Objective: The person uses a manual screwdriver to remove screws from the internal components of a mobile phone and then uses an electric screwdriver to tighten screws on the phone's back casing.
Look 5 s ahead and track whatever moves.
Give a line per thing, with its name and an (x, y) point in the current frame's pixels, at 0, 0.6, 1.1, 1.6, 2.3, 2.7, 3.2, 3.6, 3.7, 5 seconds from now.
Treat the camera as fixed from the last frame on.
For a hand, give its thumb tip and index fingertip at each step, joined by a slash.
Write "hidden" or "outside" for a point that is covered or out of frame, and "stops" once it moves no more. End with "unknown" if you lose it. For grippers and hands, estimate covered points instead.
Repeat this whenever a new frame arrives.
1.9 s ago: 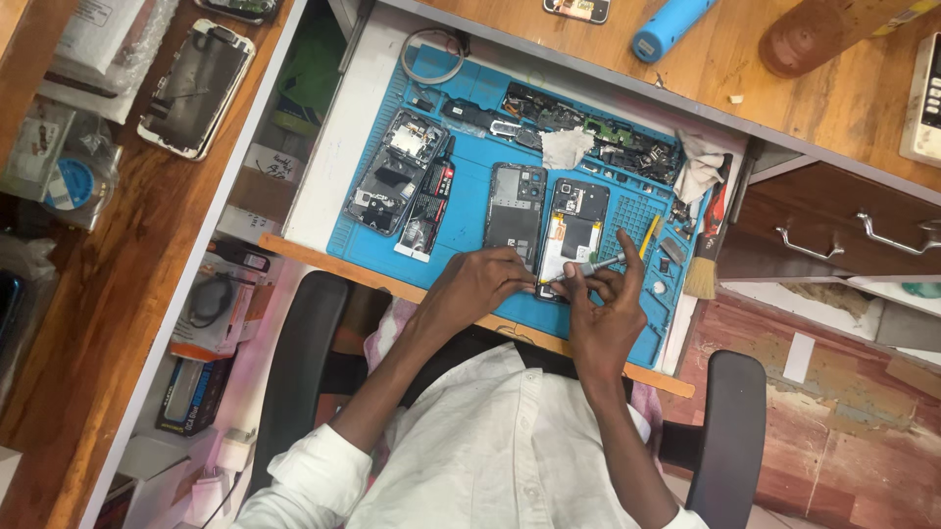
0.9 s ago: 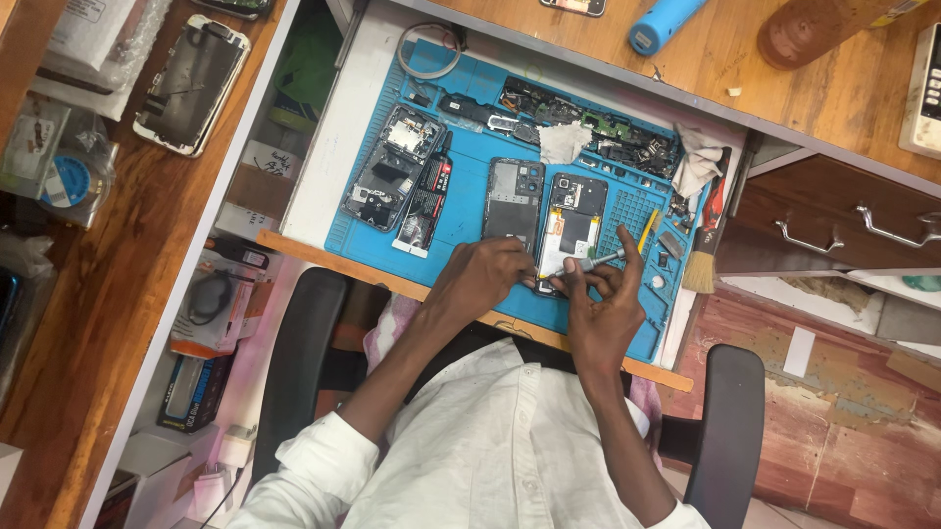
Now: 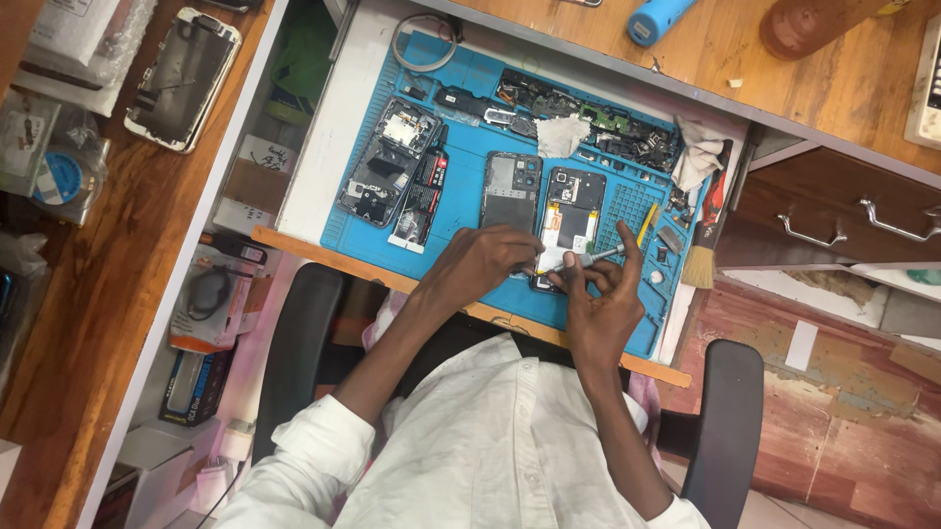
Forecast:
small silver precision screwdriver: (590, 257) (589, 258) (589, 256) (590, 257) (590, 264) (582, 273) (571, 275) (557, 283) (555, 285) (549, 284)
left hand: (527, 264)/(531, 259) (527, 273)/(528, 272) (529, 269)/(533, 269) (532, 277)/(532, 266) (527, 266)/(530, 258) (524, 258)/(526, 248) (519, 248)/(525, 242) stops
right hand: (569, 257)/(622, 222) (571, 256)/(626, 222) (573, 257)/(626, 223) (574, 258)/(635, 221) (575, 268)/(634, 229) (567, 279)/(612, 241) (560, 282)/(600, 245) (556, 289)/(564, 261) (554, 291)/(560, 265) (553, 293)/(548, 264)

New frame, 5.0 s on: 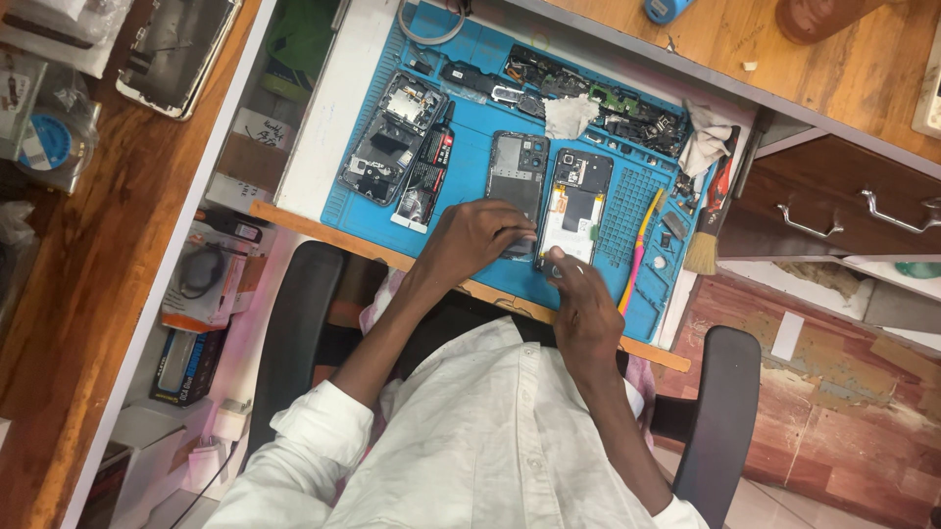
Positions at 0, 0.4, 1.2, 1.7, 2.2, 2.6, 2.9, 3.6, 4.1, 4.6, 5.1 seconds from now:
small silver precision screwdriver: (556, 270) (566, 269) hidden hidden hidden hidden hidden (563, 232) (618, 238) (643, 265) (646, 262)
left hand: (526, 232)/(529, 226) (517, 201)/(512, 192) (486, 170)/(481, 171) (485, 169)/(481, 172) (489, 171)/(485, 177) (490, 172)/(485, 178) (492, 173)/(486, 177) (504, 183)/(497, 186) (514, 198)/(506, 195) (557, 278)/(552, 268) (572, 271)/(556, 262)
right hand: (559, 279)/(556, 249) (568, 283)/(564, 248) (558, 279)/(533, 248) (544, 274)/(549, 239) (547, 289)/(507, 264) (557, 280)/(536, 244) (553, 272)/(547, 244) (550, 238)/(589, 187) (611, 237)/(657, 204) (632, 266)/(683, 236) (634, 264)/(679, 235)

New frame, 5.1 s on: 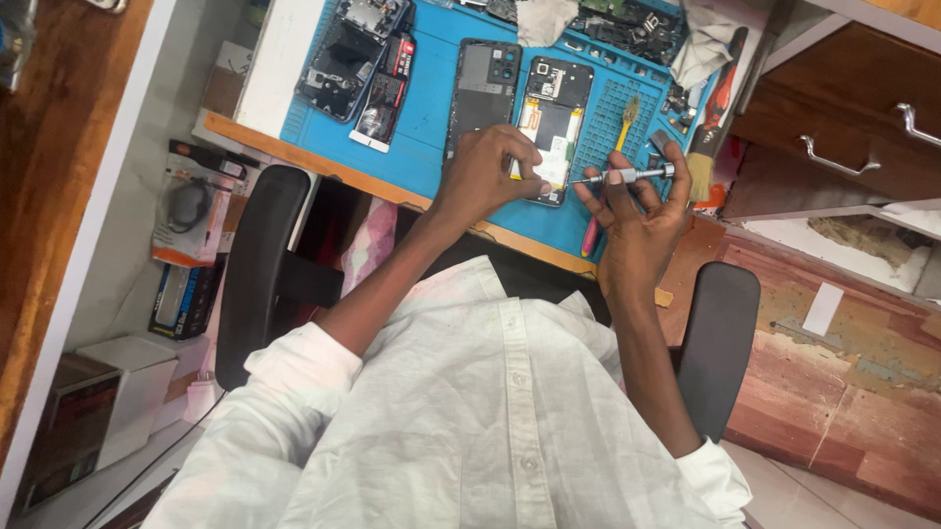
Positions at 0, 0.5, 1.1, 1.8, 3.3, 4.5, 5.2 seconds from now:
small silver precision screwdriver: (628, 175) (628, 169) (617, 173) (614, 171) (601, 162) (597, 167) (583, 174)
left hand: (548, 189)/(529, 180) (550, 195)/(530, 186) (543, 176)/(526, 173) (547, 185)/(532, 177) (528, 169)/(534, 163) (521, 153)/(527, 148) (523, 152)/(527, 146)
right hand: (613, 174)/(667, 143) (613, 168)/(666, 137) (602, 179)/(652, 137) (599, 180)/(652, 136) (589, 167)/(636, 125) (579, 176)/(637, 121) (599, 208)/(569, 158)

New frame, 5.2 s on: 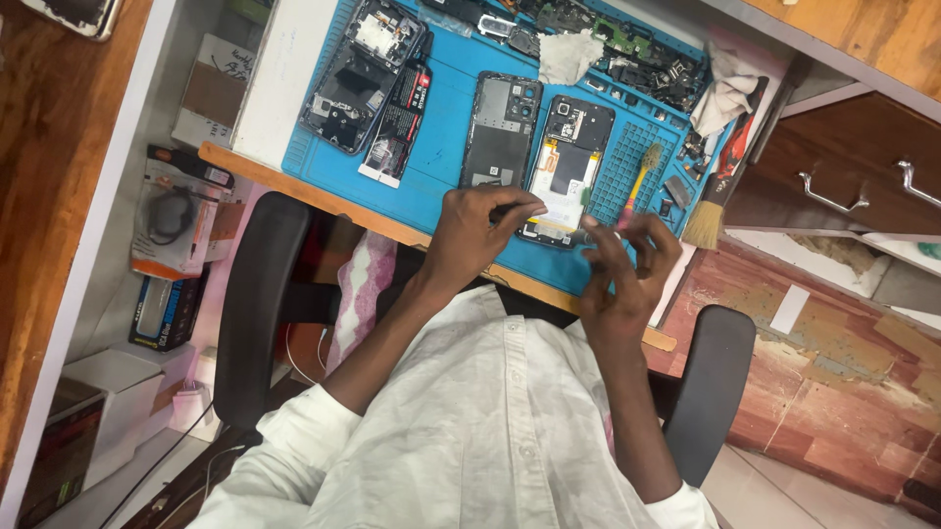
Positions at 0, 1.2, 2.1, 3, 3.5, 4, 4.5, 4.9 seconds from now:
small silver precision screwdriver: (600, 240) (591, 227) (577, 218) (555, 227) (555, 226) (568, 219) (581, 213) (590, 185)
left hand: (538, 208)/(542, 200) (530, 203)/(527, 195) (528, 201)/(527, 195) (523, 193)/(523, 192) (518, 190)/(521, 192) (514, 190)/(516, 190) (519, 194)/(526, 195) (517, 195)/(525, 201)
right hand: (611, 270)/(590, 228) (587, 237)/(608, 201) (574, 222)/(613, 175) (575, 238)/(549, 217) (575, 245)/(548, 209) (567, 239)/(540, 207) (576, 222)/(620, 164) (576, 192)/(653, 142)

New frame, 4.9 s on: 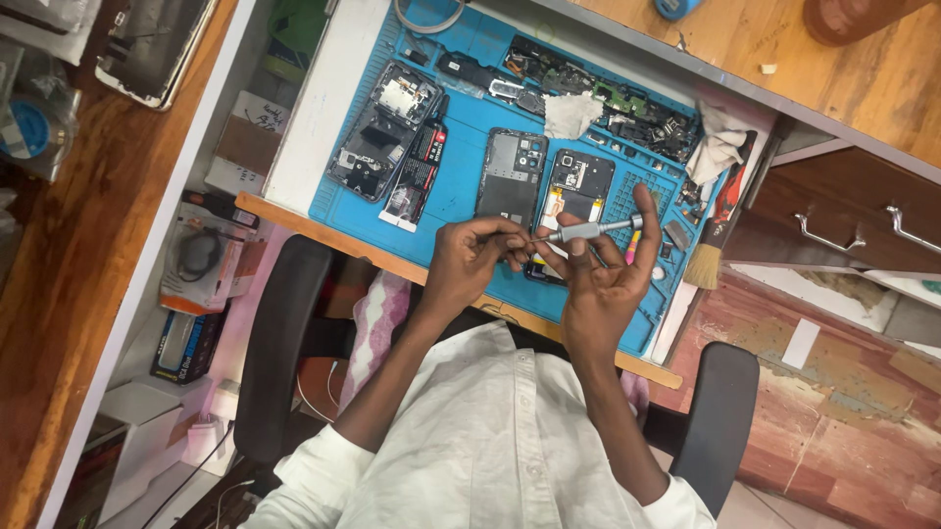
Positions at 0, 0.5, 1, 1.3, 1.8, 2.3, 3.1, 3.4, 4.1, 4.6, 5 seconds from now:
small silver precision screwdriver: (587, 229) (590, 229) (587, 230) (582, 233) (646, 144) (628, 137) (620, 141) (621, 144) (622, 145) (630, 142) (631, 140)
right hand: (573, 236)/(643, 191) (576, 235)/(644, 190) (582, 240)/(635, 187) (587, 244)/(619, 184) (626, 146)/(716, 107) (615, 150)/(678, 92) (616, 156)/(657, 100) (616, 155)/(662, 102) (613, 152)/(668, 103) (609, 138)/(682, 102) (610, 136)/(684, 101)

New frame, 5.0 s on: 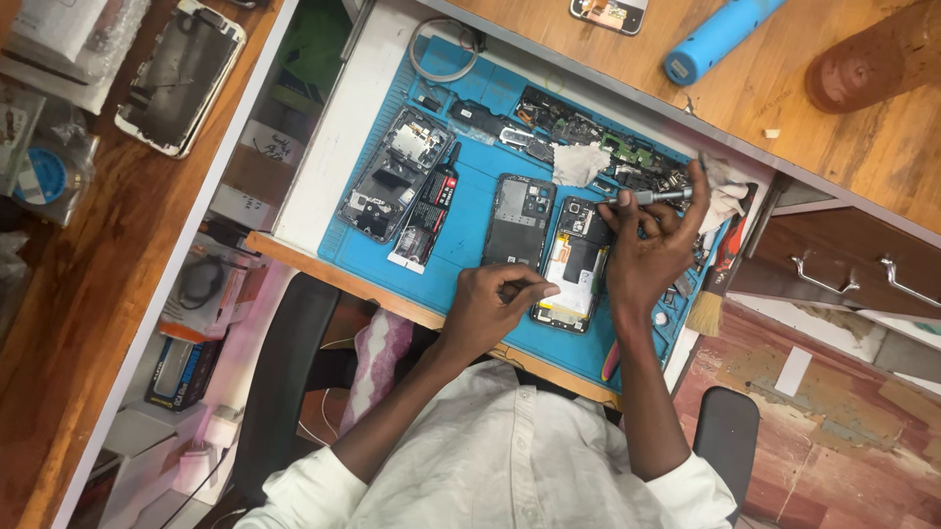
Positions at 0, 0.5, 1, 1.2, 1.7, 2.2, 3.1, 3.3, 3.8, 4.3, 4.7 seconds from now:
small silver precision screwdriver: (645, 197) (637, 193) (618, 190) (614, 190) (617, 196) (616, 195) (589, 252) (587, 256) (583, 262) (593, 261) (650, 201)
right hand: (624, 193)/(699, 162) (615, 206)/(656, 162) (611, 208)/(626, 166) (628, 206)/(616, 165) (618, 212)/(615, 173) (622, 219)/(617, 174) (575, 258)/(632, 207) (574, 264)/(627, 215) (573, 269)/(619, 218) (583, 267)/(635, 218) (631, 202)/(708, 166)

